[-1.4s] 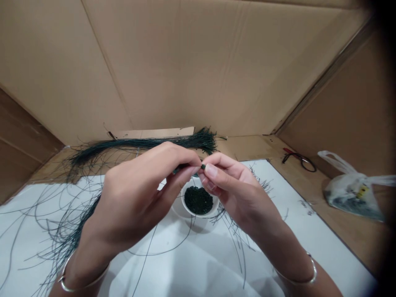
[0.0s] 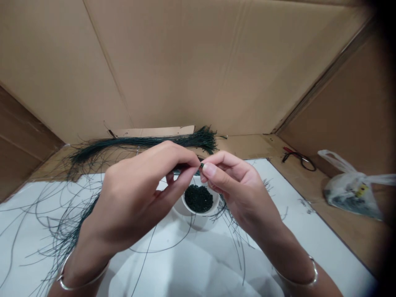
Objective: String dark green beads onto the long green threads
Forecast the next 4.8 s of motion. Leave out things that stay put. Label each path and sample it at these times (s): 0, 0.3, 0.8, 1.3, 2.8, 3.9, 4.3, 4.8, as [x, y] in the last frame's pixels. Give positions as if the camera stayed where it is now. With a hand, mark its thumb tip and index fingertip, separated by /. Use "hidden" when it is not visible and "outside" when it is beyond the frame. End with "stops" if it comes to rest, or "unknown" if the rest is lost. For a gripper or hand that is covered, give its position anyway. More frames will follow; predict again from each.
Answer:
long green beading thread: [198, 167] [198, 167] [198, 167] [199, 166] [193, 161] [194, 163] [195, 163] [193, 158]
small dark green bead: [202, 165] [202, 165] [202, 166] [203, 165] [220, 149] [197, 164] [197, 164] hidden
left hand: [188, 166]/[196, 174] [187, 167]/[195, 174] [188, 167]/[195, 174] [188, 168]/[195, 174] [187, 157]/[188, 162] [196, 167]/[192, 166] [193, 164]/[194, 169] [192, 158]/[193, 164]
right hand: [201, 164]/[203, 172] [202, 163]/[203, 172] [202, 163]/[203, 173] [200, 163]/[203, 173] [224, 144]/[222, 150] [196, 165]/[198, 163] [198, 165]/[197, 170] [200, 164]/[201, 159]

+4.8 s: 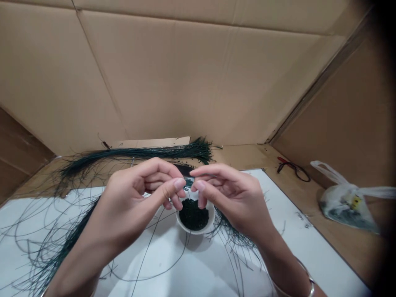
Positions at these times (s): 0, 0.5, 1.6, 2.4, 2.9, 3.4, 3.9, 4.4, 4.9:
long green beading thread: [186, 179] [191, 184] [195, 177] [200, 175] [199, 177] [198, 175] [195, 173] stops
right hand: [194, 185]/[194, 180] [193, 188]/[191, 193] [218, 159]/[218, 165] [205, 164]/[201, 172] [203, 166]/[202, 173] [201, 169]/[199, 173] [197, 171]/[194, 171] stops

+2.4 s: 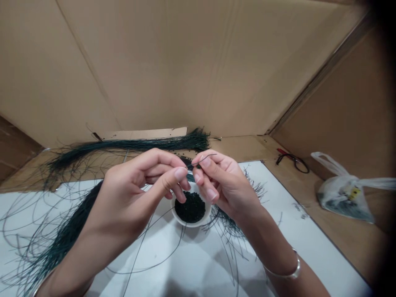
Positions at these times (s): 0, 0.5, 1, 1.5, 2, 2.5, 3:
right hand: [199, 154]/[195, 164] [196, 157]/[196, 165] [194, 160]/[192, 164] [190, 163]/[186, 163] [189, 164]/[186, 164] [188, 165]/[186, 164] [185, 165]/[187, 169]

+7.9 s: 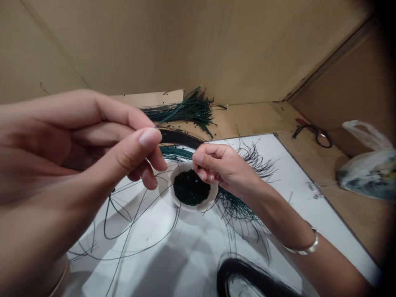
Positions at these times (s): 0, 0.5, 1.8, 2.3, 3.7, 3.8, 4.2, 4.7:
long green beading thread: hidden [168, 133] [172, 136] [178, 139] [178, 145] [178, 143] [179, 144] [186, 146]
small dark green bead: hidden hidden [190, 141] [185, 145] [181, 147] [182, 146] [184, 146] [190, 147]
right hand: [186, 159]/[198, 167] [193, 145]/[198, 158] [186, 140]/[188, 137] [181, 146]/[182, 141] [179, 141]/[182, 145] [179, 138]/[182, 151] [184, 136]/[189, 156] [191, 139]/[191, 156]

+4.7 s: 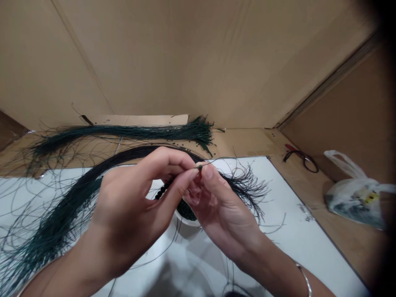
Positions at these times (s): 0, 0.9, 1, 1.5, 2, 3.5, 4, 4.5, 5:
long green beading thread: [197, 167] [196, 173] [196, 173] [197, 173] [199, 173] [211, 197] [210, 201] [210, 215] [201, 212]
left hand: [192, 172]/[192, 173] [193, 173]/[192, 179] [191, 174]/[191, 180] [191, 176]/[193, 181] [192, 174]/[194, 178] [215, 196]/[183, 281] [211, 184]/[208, 218] [221, 188]/[206, 271] [197, 165]/[225, 201]
right hand: [203, 164]/[200, 174] [197, 168]/[202, 169] [197, 170]/[202, 168] [197, 171]/[204, 172] [198, 172]/[202, 180] [209, 212]/[236, 197] [221, 199]/[229, 192] [217, 205]/[216, 217] [238, 174]/[246, 176]

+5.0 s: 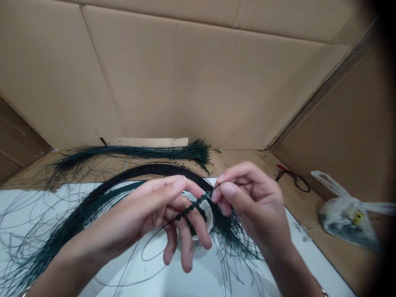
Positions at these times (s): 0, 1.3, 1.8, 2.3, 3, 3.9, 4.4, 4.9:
long green beading thread: [193, 206] [193, 145] [181, 140] [169, 157] [189, 173] [184, 203] [188, 187] [185, 180]
right hand: [217, 182]/[221, 183] [238, 149]/[239, 150] [236, 146]/[236, 150] [229, 155]/[228, 157] [209, 173]/[211, 176] [182, 214]/[178, 213] [183, 197]/[185, 203] [180, 197]/[181, 203]

